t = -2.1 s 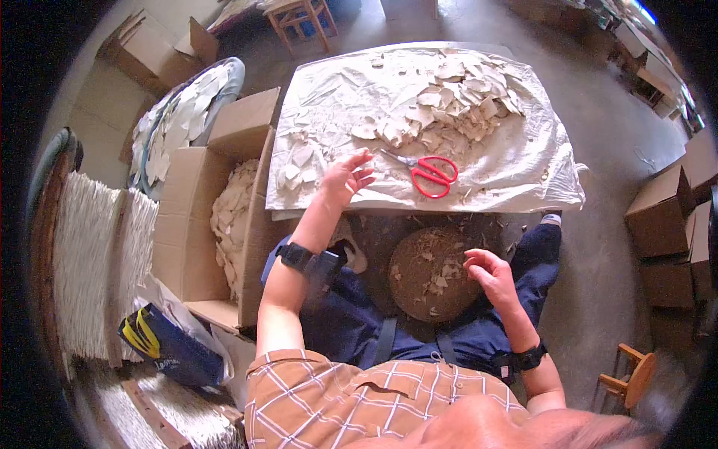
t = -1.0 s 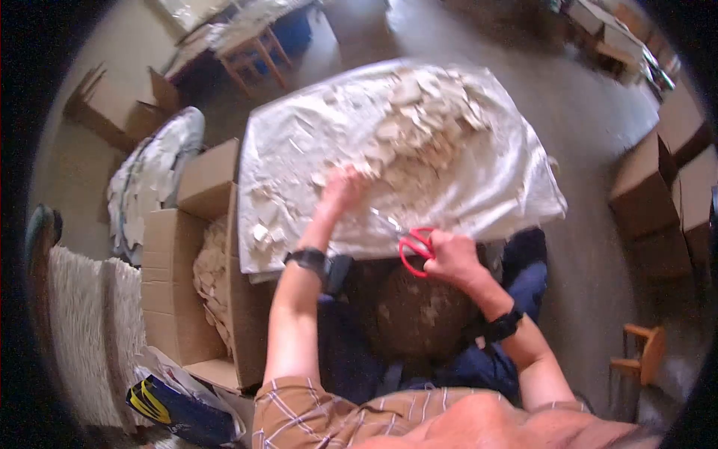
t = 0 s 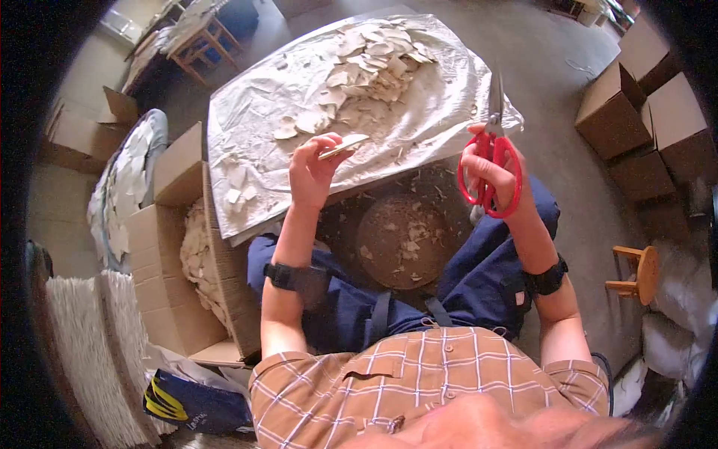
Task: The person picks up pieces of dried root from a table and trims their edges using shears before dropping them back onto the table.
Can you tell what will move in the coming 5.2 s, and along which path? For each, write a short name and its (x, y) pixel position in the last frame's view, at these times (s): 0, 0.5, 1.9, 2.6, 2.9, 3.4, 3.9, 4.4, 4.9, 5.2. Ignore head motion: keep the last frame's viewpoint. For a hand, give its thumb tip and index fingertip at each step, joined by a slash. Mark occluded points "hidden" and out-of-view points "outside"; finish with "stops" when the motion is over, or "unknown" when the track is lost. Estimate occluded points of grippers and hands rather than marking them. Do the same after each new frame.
red-handled shears: (492, 148) (435, 123) (410, 159) (411, 156) (410, 160) (407, 165) (403, 163) (403, 166) (403, 165) (406, 172)
small dried root slice: (344, 146) (378, 136) (353, 132) (347, 129) (353, 132) (351, 138) (348, 138) (348, 138) (353, 151) (354, 160)
left hand: (312, 144)/(330, 141) (374, 146)/(363, 112) (357, 135)/(361, 132) (350, 131)/(349, 126) (357, 134)/(360, 131) (352, 137)/(354, 138) (348, 135)/(348, 134) (351, 129)/(346, 129) (358, 152)/(358, 146) (359, 160)/(359, 153)
right hand: (471, 159)/(470, 132) (413, 129)/(418, 118) (394, 169)/(407, 146) (395, 164)/(411, 138) (394, 166)/(408, 143) (391, 171)/(404, 154) (390, 171)/(402, 149) (390, 173)/(402, 161) (391, 175)/(402, 150) (393, 180)/(401, 158)

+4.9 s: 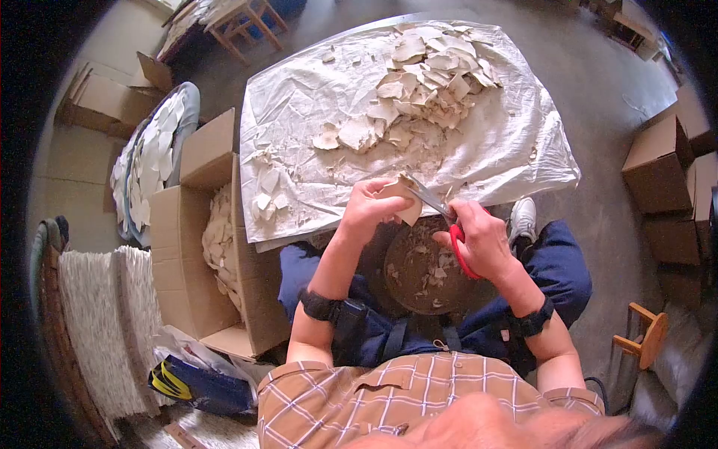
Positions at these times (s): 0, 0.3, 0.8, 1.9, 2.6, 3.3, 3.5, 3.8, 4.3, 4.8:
red-handled shears: (453, 224) (455, 234) (452, 232) (454, 230) (455, 240) (455, 242) (454, 234) (457, 226) (462, 221) (503, 190)
small dried root slice: (403, 200) (402, 210) (404, 197) (404, 188) (401, 196) (410, 211) (409, 206) (389, 174) hidden hidden
left hand: (408, 202)/(409, 193) (407, 212)/(409, 202) (410, 193)/(416, 193) (409, 190)/(413, 190) (404, 195)/(409, 198) (413, 214)/(416, 217) (413, 206)/(417, 209) (391, 181)/(395, 187) (242, 186)/(251, 177) (333, 133)/(331, 127)
right hand: (439, 235)/(456, 209) (440, 241)/(453, 217) (434, 238)/(449, 223) (439, 235)/(454, 217) (438, 244)/(450, 235) (436, 249)/(447, 233) (435, 241)/(447, 234) (440, 228)/(451, 225) (444, 222)/(448, 228) (493, 171)/(481, 179)

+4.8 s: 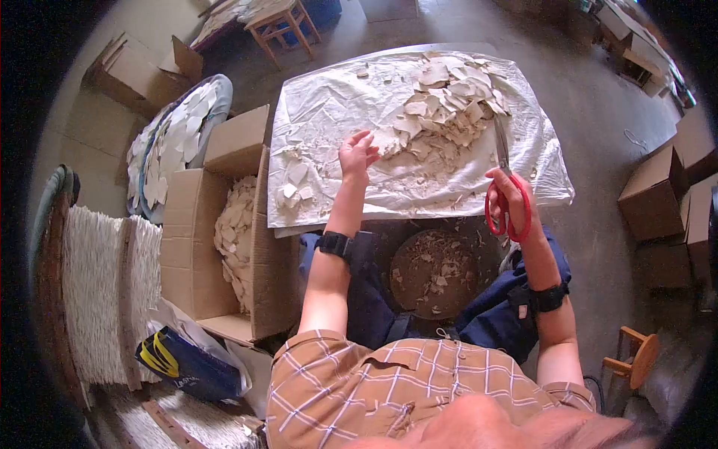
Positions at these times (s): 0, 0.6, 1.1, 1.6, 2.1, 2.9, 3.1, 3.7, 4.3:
red-handled shears: (505, 187) (499, 181) (496, 187) (494, 187) (493, 181) (496, 185) (488, 186) (490, 180) (456, 201)
broad lobed dried root slice: hidden hidden hidden hidden hidden (412, 128) (398, 117) (460, 176) (412, 148)
left hand: (368, 135)/(366, 130) (406, 142)/(399, 133) (418, 162)/(421, 147) (423, 166)/(418, 148) (403, 140)/(406, 150) (416, 140)/(412, 122) (398, 126)/(394, 120) (450, 181)/(456, 162) (399, 143)/(401, 143)
right hand: (498, 171)/(488, 179) (488, 171)/(484, 179) (485, 180)/(482, 187) (482, 180)/(479, 187) (483, 172)/(476, 178) (483, 179)/(480, 184) (476, 180)/(473, 187) (470, 180)/(476, 166) (442, 203)/(455, 189)

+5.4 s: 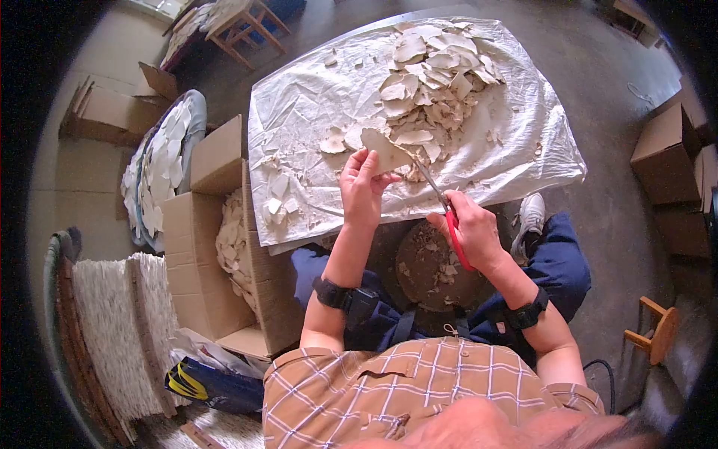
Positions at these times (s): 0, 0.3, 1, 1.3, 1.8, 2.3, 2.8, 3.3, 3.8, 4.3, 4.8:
broad lobed dried root slice: (386, 152) (390, 151) (386, 147) (388, 150) (387, 149) (387, 151) (386, 149) (383, 147) (380, 164) (377, 172) (375, 183)
right hand: (432, 215)/(449, 199) (434, 217)/(451, 201) (430, 219)/(445, 207) (430, 216)/(447, 201) (431, 217)/(446, 200) (428, 219)/(441, 213) (423, 217)/(437, 204) (434, 198)/(450, 192) (428, 218)/(444, 195) (432, 225)/(446, 200) (431, 234)/(446, 220)

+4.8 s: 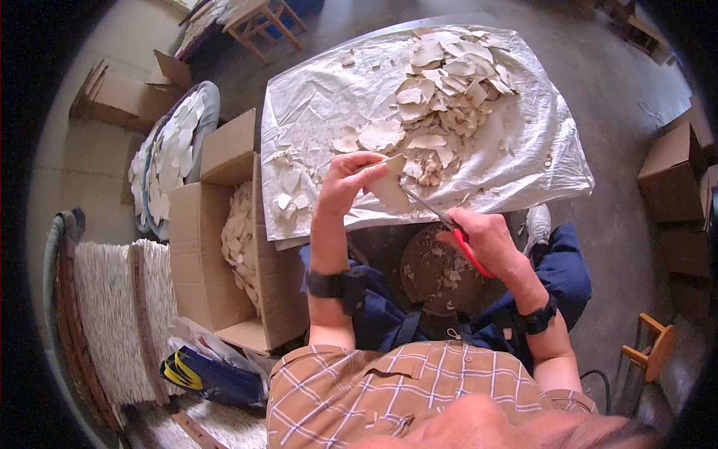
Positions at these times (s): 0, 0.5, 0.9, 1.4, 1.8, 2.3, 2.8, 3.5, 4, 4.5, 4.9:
red-handled shears: (455, 230) (451, 223) (466, 215) (459, 222) (462, 225) (466, 215) (471, 219) (488, 212) (482, 210) (487, 206) (492, 196)
broad lobed dried root slice: (389, 184) (388, 177) (387, 149) (406, 157) (410, 158) (391, 149) (377, 151) hidden hidden hidden hidden
elongated ragged dried root slice: (426, 141) (426, 141) (426, 141) (426, 141) (426, 141) (426, 141) (426, 141) (426, 141) (433, 140) (425, 126) (464, 191)
left hand: (384, 167)/(388, 162) (380, 161)/(387, 163) (380, 161)/(381, 156) (394, 171)/(393, 170) (398, 172)/(399, 171) (383, 148)/(383, 144) (364, 153)/(367, 154) (382, 160)/(379, 132) (422, 152)/(427, 132) (409, 136)/(412, 134) (446, 199)/(452, 191)
right hand: (442, 237)/(457, 224) (443, 229)/(455, 214) (457, 217)/(468, 204) (442, 229)/(453, 224) (442, 228)/(452, 226) (446, 216)/(460, 208) (450, 215)/(465, 198) (472, 211)/(487, 199) (467, 212)/(482, 199) (471, 203)/(487, 190) (480, 186)/(468, 190)

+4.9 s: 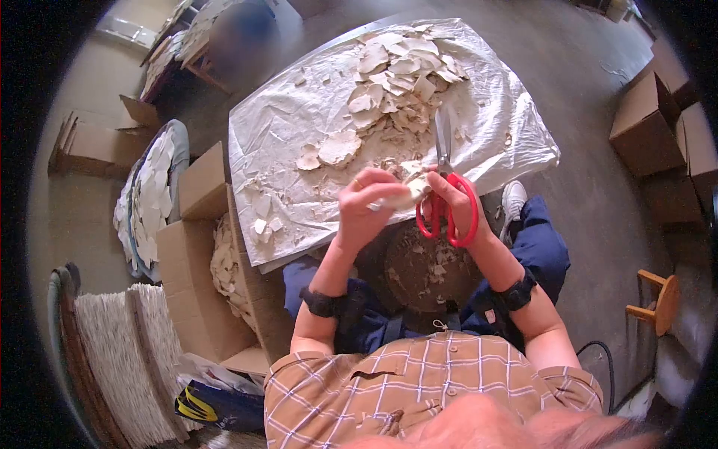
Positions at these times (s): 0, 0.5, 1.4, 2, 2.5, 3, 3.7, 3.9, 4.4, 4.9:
red-handled shears: (445, 186) (436, 191) (438, 186) (421, 211) (420, 215) (415, 215) (439, 189) (439, 192) (429, 195) (421, 203)
elongated ragged dried root slice: (407, 189) (413, 208) (402, 201) (365, 177) (372, 177) (358, 174) (408, 203) (411, 197) (396, 201) (358, 181)
left hand: (399, 199)/(402, 190) (404, 186)/(411, 189) (404, 186)/(408, 184) (356, 165)/(361, 162) (364, 164)/(368, 165) (343, 163)/(349, 165) (412, 213)/(418, 206) (412, 215)/(414, 207) (384, 204)/(385, 196) (352, 169)/(361, 167)
right hand: (429, 179)/(422, 185) (416, 196)/(420, 178) (417, 197)/(422, 177) (405, 214)/(418, 192) (402, 215)/(417, 200) (398, 217)/(415, 201) (415, 198)/(421, 180) (419, 200)/(423, 181) (407, 205)/(412, 183) (402, 199)/(419, 177)

